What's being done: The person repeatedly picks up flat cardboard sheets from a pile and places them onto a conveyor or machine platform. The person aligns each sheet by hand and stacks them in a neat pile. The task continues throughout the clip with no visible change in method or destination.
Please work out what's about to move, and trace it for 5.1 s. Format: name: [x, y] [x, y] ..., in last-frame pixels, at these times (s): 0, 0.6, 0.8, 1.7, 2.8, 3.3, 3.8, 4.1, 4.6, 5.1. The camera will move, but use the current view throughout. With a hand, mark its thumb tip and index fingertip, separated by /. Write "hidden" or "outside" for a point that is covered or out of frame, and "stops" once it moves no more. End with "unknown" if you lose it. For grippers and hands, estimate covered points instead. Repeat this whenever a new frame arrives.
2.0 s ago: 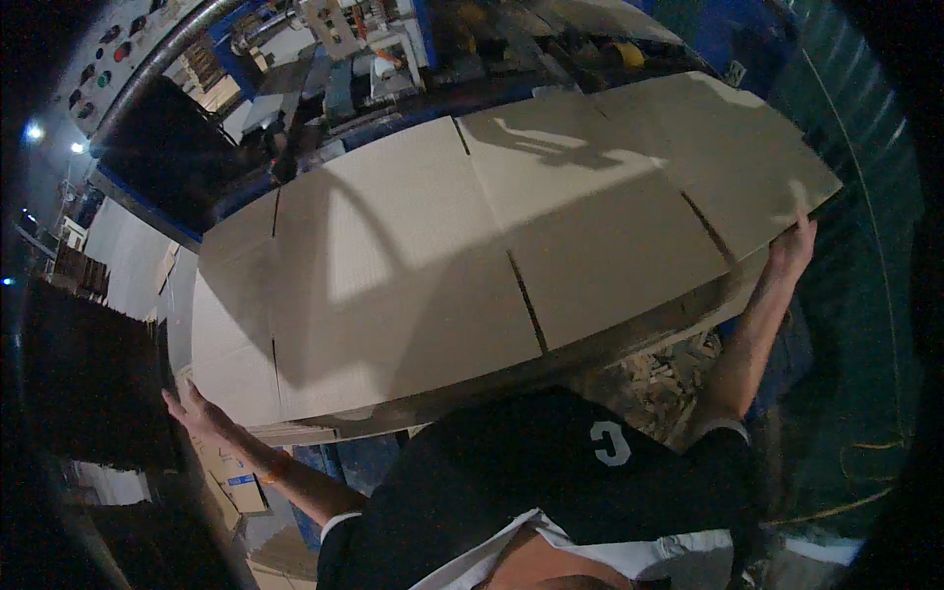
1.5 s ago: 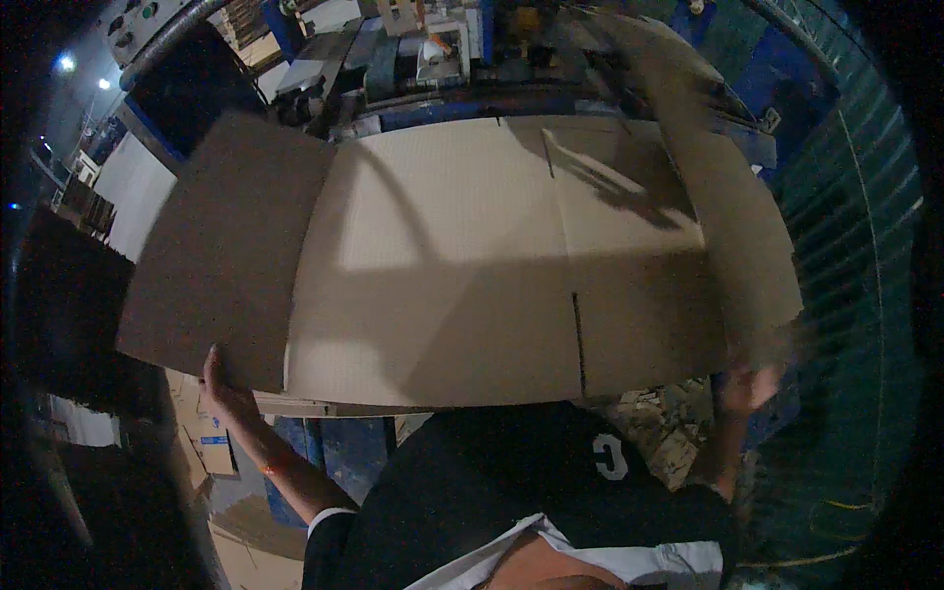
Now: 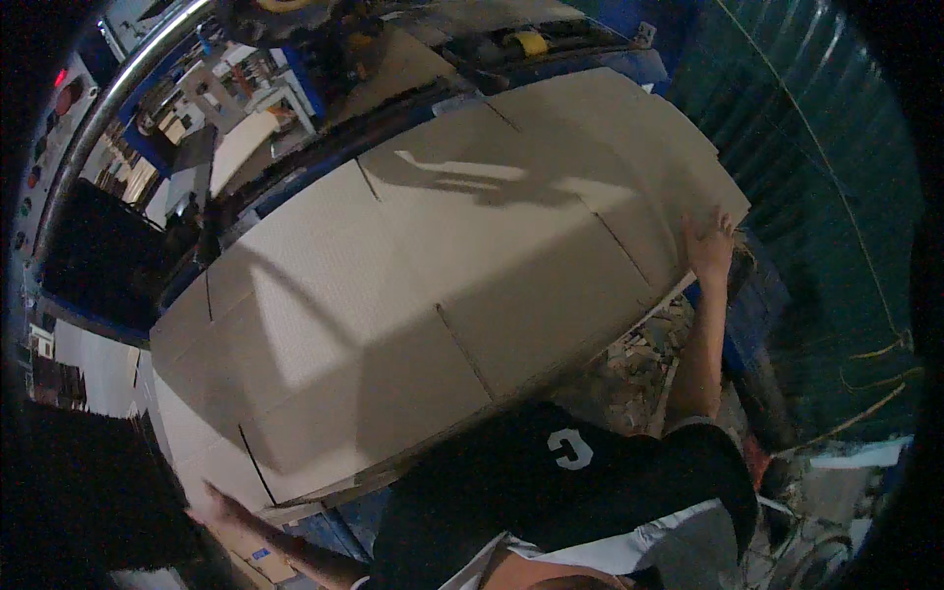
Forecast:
flat cardboard box blank: [435, 280] [410, 281] [404, 309] [358, 207] hidden hidden hidden hidden hidden hidden
flat cardboard box blank: hidden hidden hidden [413, 354] [441, 291] [391, 308] [393, 320] [387, 294] [347, 185] [240, 145]
flat cardboard box blank: hidden hidden hidden hidden hidden hidden [205, 423] [205, 423] [205, 423] [374, 324]
left hand: [197, 454]/[173, 465] [194, 513]/[184, 500] [218, 501]/[210, 493] [293, 326]/[274, 286] [215, 467]/[194, 479] [193, 512]/[186, 502] [323, 476]/[321, 450] [320, 451]/[313, 413] [263, 291]/[246, 254] [223, 482]/[211, 498]
right hand: [675, 212]/[701, 194] [728, 179]/[733, 168] [715, 259]/[724, 238] [486, 239]/[463, 194] [685, 228]/[712, 214] [732, 187]/[738, 175] [560, 374]/[538, 366] [550, 346]/[522, 307] [459, 197]/[453, 160] [689, 231]/[709, 211]

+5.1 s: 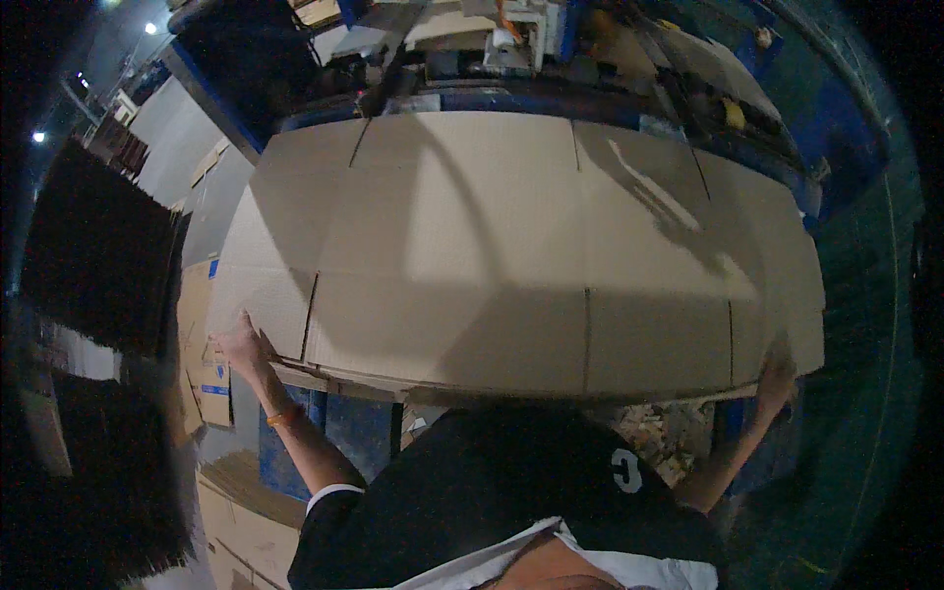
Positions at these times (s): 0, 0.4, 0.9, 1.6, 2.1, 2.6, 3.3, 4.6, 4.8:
flat cardboard box blank: [509, 258] [522, 253] [536, 259] [531, 173] [540, 76] hidden hidden hidden hidden
flat cardboard box blank: hidden hidden [280, 240] [280, 240] [280, 240] [544, 258] [546, 267] [535, 117] [559, 79]
left hand: [238, 314]/[214, 321] [197, 314]/[188, 307] [351, 356]/[363, 332] [415, 230]/[431, 188] [257, 241]/[225, 231] [202, 318]/[182, 322] [216, 327]/[206, 307] [420, 146]/[419, 109] [336, 207]/[305, 175]
right hand: [772, 352]/[794, 346] [811, 342]/[821, 337] [667, 407]/[668, 394] [652, 260]/[650, 223] [752, 306]/[778, 288] [795, 332]/[806, 329] [814, 394]/[837, 388] [635, 202]/[647, 166] [713, 261]/[740, 233]

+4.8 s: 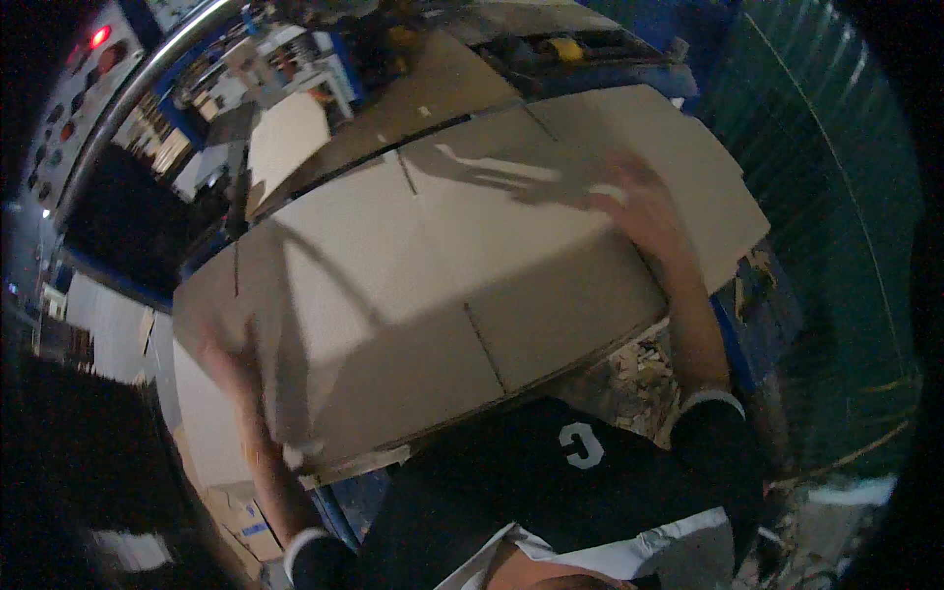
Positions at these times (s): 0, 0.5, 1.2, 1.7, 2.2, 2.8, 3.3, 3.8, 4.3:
flat cardboard box blank: [443, 273] [439, 285] [407, 326] [410, 305] [401, 279] [409, 278] [414, 275] [412, 274] [387, 255]
left hand: [248, 330]/[210, 315] [213, 439]/[195, 440] [216, 494]/[200, 484] [345, 444]/[353, 408] [314, 408]/[311, 368] [249, 302]/[250, 302] [250, 301]/[249, 300] [258, 296]/[245, 290] [339, 387]/[306, 331]
right hand: [605, 197]/[618, 156] [706, 229]/[726, 212] [742, 293]/[755, 267] [586, 385]/[562, 344] [605, 236]/[601, 207] [608, 145]/[606, 159] [611, 144]/[616, 153] [598, 160]/[609, 146] [596, 298]/[579, 229]

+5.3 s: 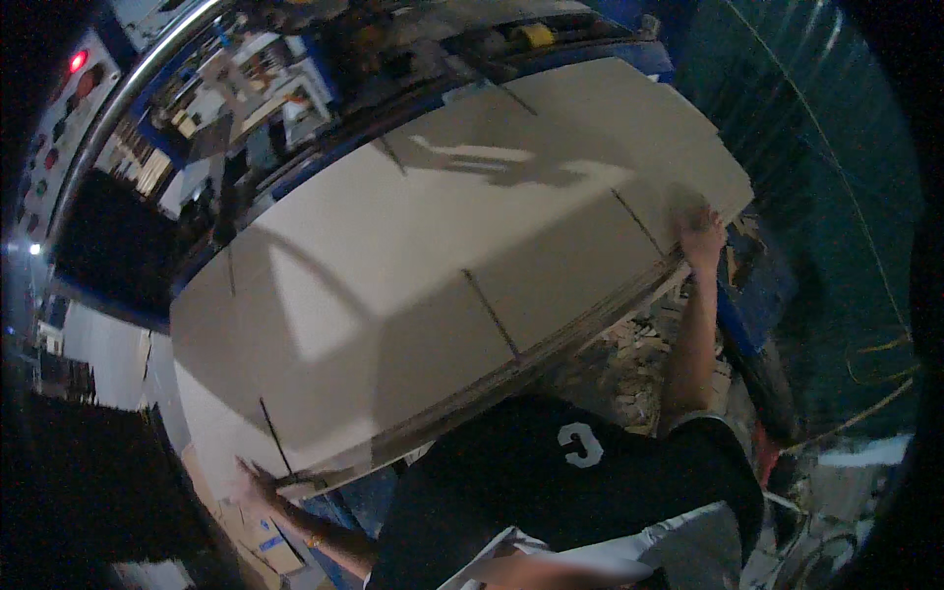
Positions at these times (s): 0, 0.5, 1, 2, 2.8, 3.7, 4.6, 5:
flat cardboard box blank: [435, 265] [398, 255] [437, 283] [343, 147] hidden hidden hidden hidden
flat cardboard box blank: hidden [446, 377] [446, 377] [446, 377] [409, 285] [412, 291] [336, 151] [336, 151]
flat cardboard box blank: hidden hidden hidden hidden hidden [220, 401] [220, 401] [380, 314]
left hand: [252, 462]/[230, 461] [149, 452]/[128, 468] [316, 462]/[296, 438] [279, 268]/[242, 236] [190, 483]/[167, 489] [364, 431]/[370, 397] [272, 287]/[233, 261] [252, 456]/[228, 480]
right hand: [679, 220]/[707, 202] [728, 164]/[730, 159] [643, 324]/[633, 309] [483, 180]/[473, 142] [708, 184]/[720, 172] [594, 329]/[573, 320] [523, 177]/[518, 144] [700, 230]/[698, 205]

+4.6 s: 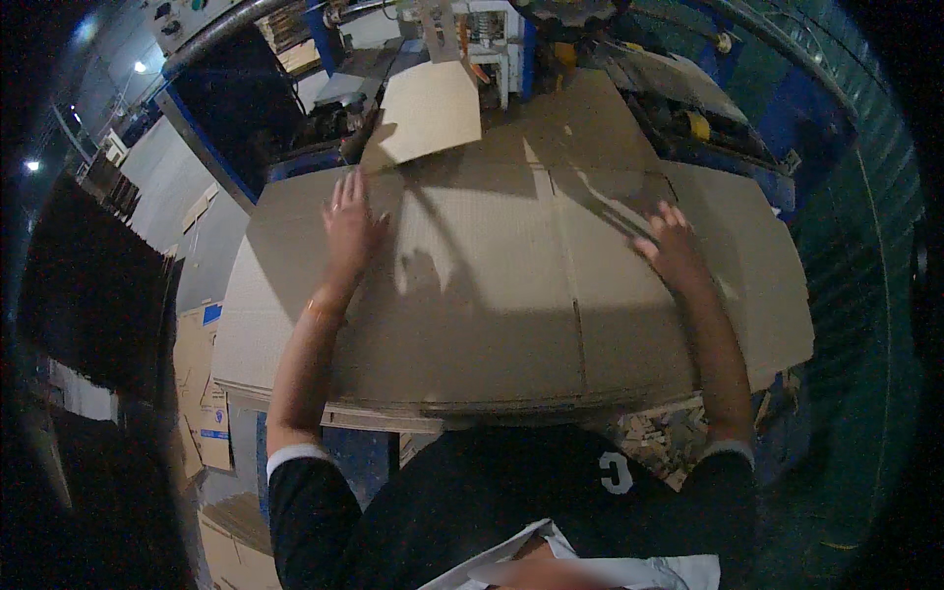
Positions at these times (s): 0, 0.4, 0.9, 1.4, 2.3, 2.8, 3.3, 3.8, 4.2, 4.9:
flat cardboard box blank: [501, 288] [487, 290] [502, 274] [524, 295] [511, 186] [533, 97] hidden hidden hidden hidden
flat cardboard box blank: hidden hidden [504, 404] [504, 404] [504, 404] [504, 404] [560, 288] [532, 294] [527, 281] [504, 139]
left hand: [378, 214]/[357, 170] [263, 350]/[225, 359] [161, 341]/[144, 334] [274, 379]/[262, 363] [399, 238]/[408, 196] [236, 290]/[226, 286] [199, 344]/[177, 339] [255, 365]/[252, 352] [395, 383]/[424, 357] [398, 217]/[385, 165]
right hand: [644, 240]/[652, 209] [755, 362]/[764, 338] [793, 331]/[796, 325] [766, 379]/[792, 361] [624, 261]/[625, 224] [739, 305]/[766, 298] [791, 336]/[804, 334] [734, 390]/[747, 381] [644, 397]/[636, 379] [625, 234]/[629, 199]

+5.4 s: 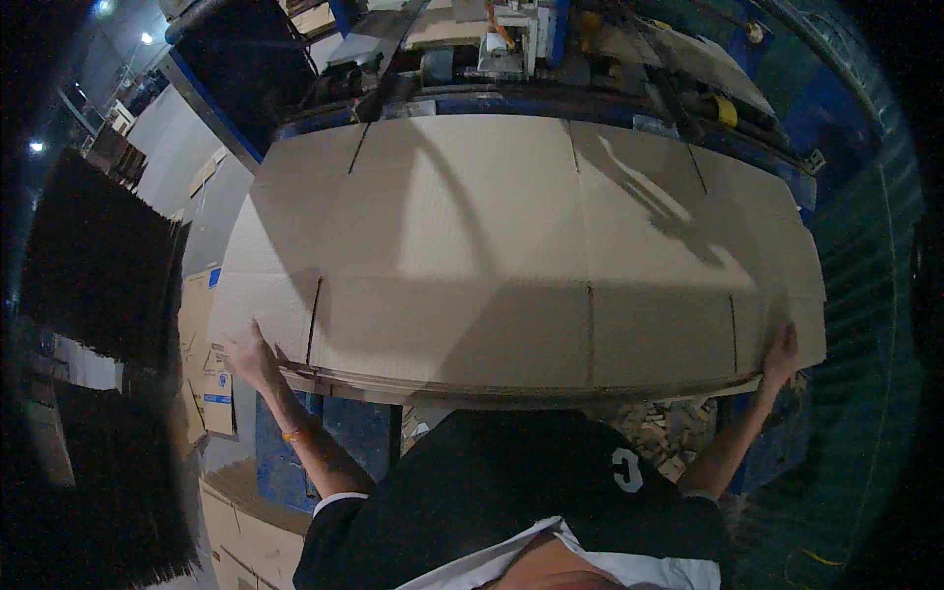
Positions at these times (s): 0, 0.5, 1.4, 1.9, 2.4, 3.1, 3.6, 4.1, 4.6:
flat cardboard box blank: [509, 258] [515, 229] [531, 253] [532, 135] [449, 45] hidden hidden hidden hidden
flat cardboard box blank: hidden [507, 368] [507, 368] [507, 368] [565, 261] [549, 235] [536, 261] [531, 246] [531, 237]
left hand: [249, 325]/[222, 335] [158, 248]/[122, 245] [406, 349]/[434, 320] [420, 171]/[426, 131] [236, 304]/[222, 298] [163, 262]/[143, 262] [352, 358]/[361, 329] [390, 341]/[417, 309] [343, 184]/[340, 201]
right hand: [781, 329]/[793, 323] [805, 331]/[816, 329] [657, 371]/[649, 351] [643, 204]/[643, 171] [770, 345]/[791, 342] [817, 323]/[821, 316] [673, 398]/[668, 382] [677, 354]/[667, 324] [725, 225]/[728, 228]

